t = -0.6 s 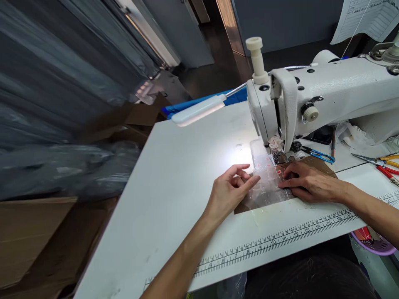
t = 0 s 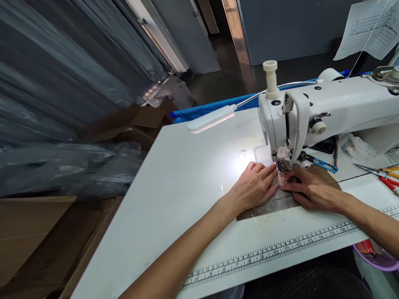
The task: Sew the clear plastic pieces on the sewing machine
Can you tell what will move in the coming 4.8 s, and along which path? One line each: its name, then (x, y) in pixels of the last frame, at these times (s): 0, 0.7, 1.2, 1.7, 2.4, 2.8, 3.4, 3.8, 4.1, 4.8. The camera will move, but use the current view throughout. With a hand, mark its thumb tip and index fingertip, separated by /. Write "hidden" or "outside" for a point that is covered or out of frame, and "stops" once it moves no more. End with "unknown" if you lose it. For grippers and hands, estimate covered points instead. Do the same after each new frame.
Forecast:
chain of translucent plastic pieces: (273, 177) (273, 180) (273, 181) (273, 179) (268, 165) (268, 164) (271, 168) (270, 171) (270, 166) (267, 165)
left hand: (278, 183)/(279, 175) (276, 183)/(278, 169) (275, 184)/(279, 170) (277, 184)/(281, 169) (279, 186)/(279, 184) (279, 183)/(279, 176) (280, 188)/(284, 185) (275, 188)/(277, 192) (272, 172)/(270, 177) (275, 181)/(275, 185)
right hand: (292, 191)/(279, 190) (290, 187)/(277, 185) (290, 188)/(277, 186) (290, 187)/(277, 185) (291, 187)/(278, 184) (290, 186)/(277, 180) (298, 175)/(286, 174) (294, 182)/(285, 181) (285, 185)/(282, 183) outside

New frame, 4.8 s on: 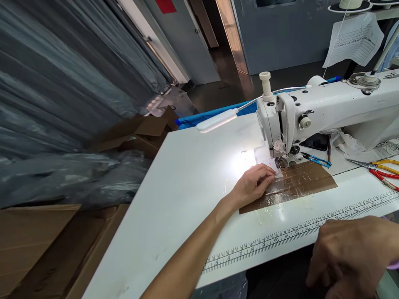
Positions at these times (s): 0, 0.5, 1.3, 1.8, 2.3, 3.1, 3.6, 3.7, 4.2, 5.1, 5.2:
chain of translucent plastic pieces: (266, 161) (267, 165) (266, 162) (264, 161) (264, 160) (263, 155) (262, 154) (262, 153) (261, 151) (245, 162) (244, 162)
blue-handled thread snips: (317, 160) (317, 160) (317, 160) (317, 160) (317, 160) (317, 160) (317, 160) (317, 160) (313, 149) (277, 173) (274, 171)
left hand: (273, 176)/(274, 180) (277, 189)/(279, 190) (279, 198)/(277, 196) (275, 196)/(277, 187) (275, 192)/(278, 177) (276, 188)/(276, 170) (277, 188)/(273, 172) (277, 187)/(273, 171) (279, 181)/(272, 160) (249, 173)/(256, 177) (249, 173)/(256, 177)
right hand: (316, 288)/(316, 292) (286, 173)/(276, 171) (287, 178)/(278, 177) (284, 175)/(277, 172) (285, 176)/(279, 175) (288, 171)/(282, 171) (289, 162)/(290, 170) (290, 165)/(290, 171) (306, 151)/(302, 151) (275, 175)/(275, 167) (273, 173)/(273, 166)

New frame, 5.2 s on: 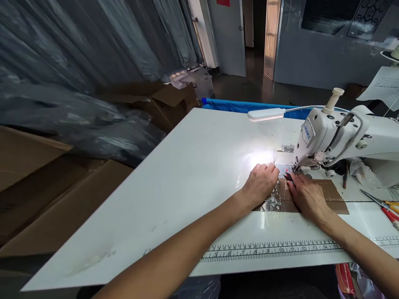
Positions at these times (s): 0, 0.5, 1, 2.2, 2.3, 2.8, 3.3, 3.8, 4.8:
chain of translucent plastic pieces: (265, 161) (265, 173) outside outside outside outside outside outside outside
blue-handled thread snips: (291, 179) (313, 203) (305, 295) hidden hidden outside outside outside outside
left hand: (268, 174)/(272, 180) (263, 192)/(270, 198) outside outside outside outside outside outside outside
right hand: (290, 181)/(289, 174) (313, 206)/(307, 199) outside/(284, 294) unknown

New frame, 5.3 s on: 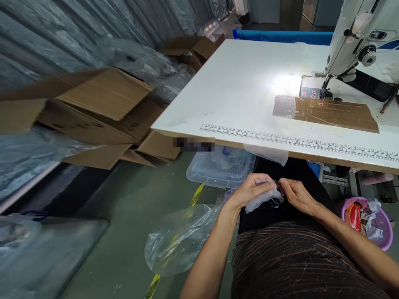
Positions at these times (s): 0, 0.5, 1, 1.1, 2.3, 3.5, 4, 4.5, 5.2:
chain of translucent plastic pieces: (264, 198) (268, 186) (267, 171) (262, 173) (269, 187) (261, 188) (264, 189) (261, 186) (259, 185)
blue-handled thread snips: (280, 185) (297, 174) (294, 186) (293, 195) (281, 180) (284, 219) (282, 178) (280, 182) (280, 184)
left hand: (278, 185)/(275, 189) (275, 176)/(275, 176) (242, 172)/(273, 165) (230, 174)/(274, 166) (275, 179)/(271, 186) (251, 183)/(274, 164) (274, 183)/(274, 184) (270, 182)/(269, 185) (268, 180)/(265, 185)
right hand: (279, 179)/(283, 195) (286, 172)/(283, 168) (275, 184)/(274, 192) (274, 196)/(273, 203) (274, 176)/(281, 191) (279, 223)/(270, 228) (285, 174)/(280, 189) (278, 175)/(275, 190) (279, 175)/(275, 192)

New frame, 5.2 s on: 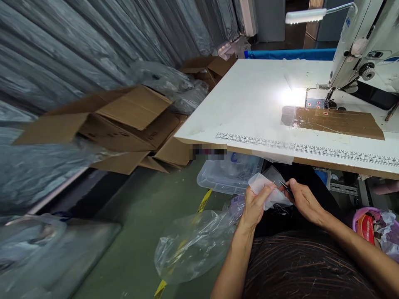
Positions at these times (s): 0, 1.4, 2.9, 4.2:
chain of translucent plastic pieces: (268, 189) (274, 166) (277, 198) (276, 201)
blue-handled thread snips: (287, 189) (301, 184) (287, 189) (296, 219)
left hand: (276, 184)/(273, 189) (255, 168)/(279, 167) (283, 189)/(281, 194) (287, 191)/(283, 186)
right hand: (287, 179)/(283, 197) (282, 184)/(282, 190) (282, 184)/(287, 197) (288, 222)/(286, 225)

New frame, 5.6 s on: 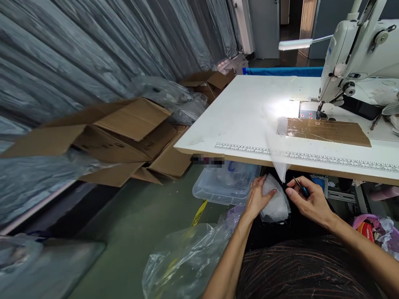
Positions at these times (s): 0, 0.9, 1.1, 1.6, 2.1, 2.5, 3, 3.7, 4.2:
chain of translucent plastic pieces: (274, 199) (278, 212) (280, 210) (279, 208) (276, 207) (275, 201) (271, 187) (274, 205) (271, 204)
blue-handled thread snips: (302, 188) (299, 250) (294, 202) (290, 188) (288, 194) (308, 188) (299, 211) (290, 195) (286, 194)
left hand: (277, 189)/(270, 178) (283, 197)/(280, 182) (283, 197)/(281, 194) (280, 194)/(280, 199) (281, 192)/(279, 199) (276, 186)/(267, 173) (250, 182)/(280, 176) (280, 196)/(279, 197) (279, 193)/(278, 199)
right hand: (284, 190)/(287, 190) (292, 259)/(287, 256) (292, 199)/(291, 212) (283, 184)/(286, 198) (280, 192)/(285, 202) (289, 186)/(291, 185) (278, 213)/(281, 218) (288, 189)/(286, 205) (277, 187)/(281, 202)

